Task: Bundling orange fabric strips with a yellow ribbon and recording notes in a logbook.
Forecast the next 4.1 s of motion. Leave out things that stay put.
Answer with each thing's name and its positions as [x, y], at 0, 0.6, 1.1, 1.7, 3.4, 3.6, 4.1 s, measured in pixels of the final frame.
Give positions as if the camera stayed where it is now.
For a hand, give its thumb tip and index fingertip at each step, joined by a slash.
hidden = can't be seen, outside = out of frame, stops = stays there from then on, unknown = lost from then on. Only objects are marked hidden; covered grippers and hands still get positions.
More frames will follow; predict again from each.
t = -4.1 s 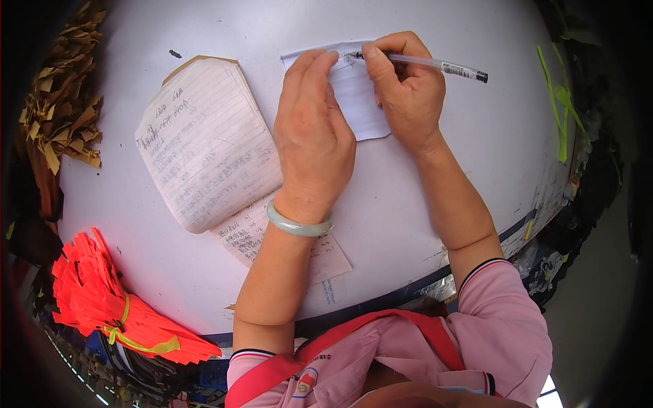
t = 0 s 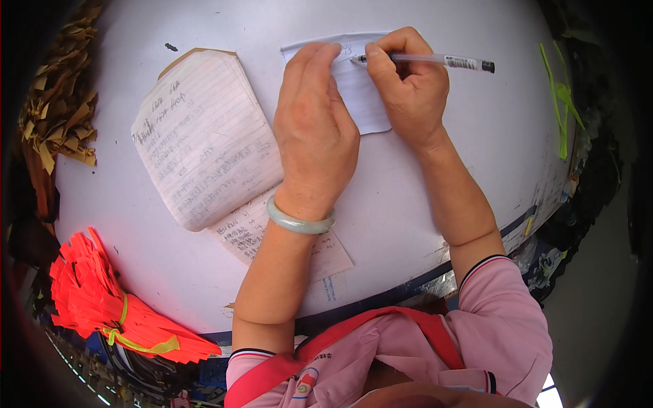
clear pen with black ends: [423, 59] [423, 59] [423, 57] [425, 55] [425, 50] [437, 74] [427, 74]
right hand: [369, 51]/[378, 59] [370, 49]/[375, 57] [367, 52]/[375, 59] [371, 48]/[378, 55] [382, 47]/[386, 55] [385, 62]/[390, 68] [372, 65]/[379, 70]

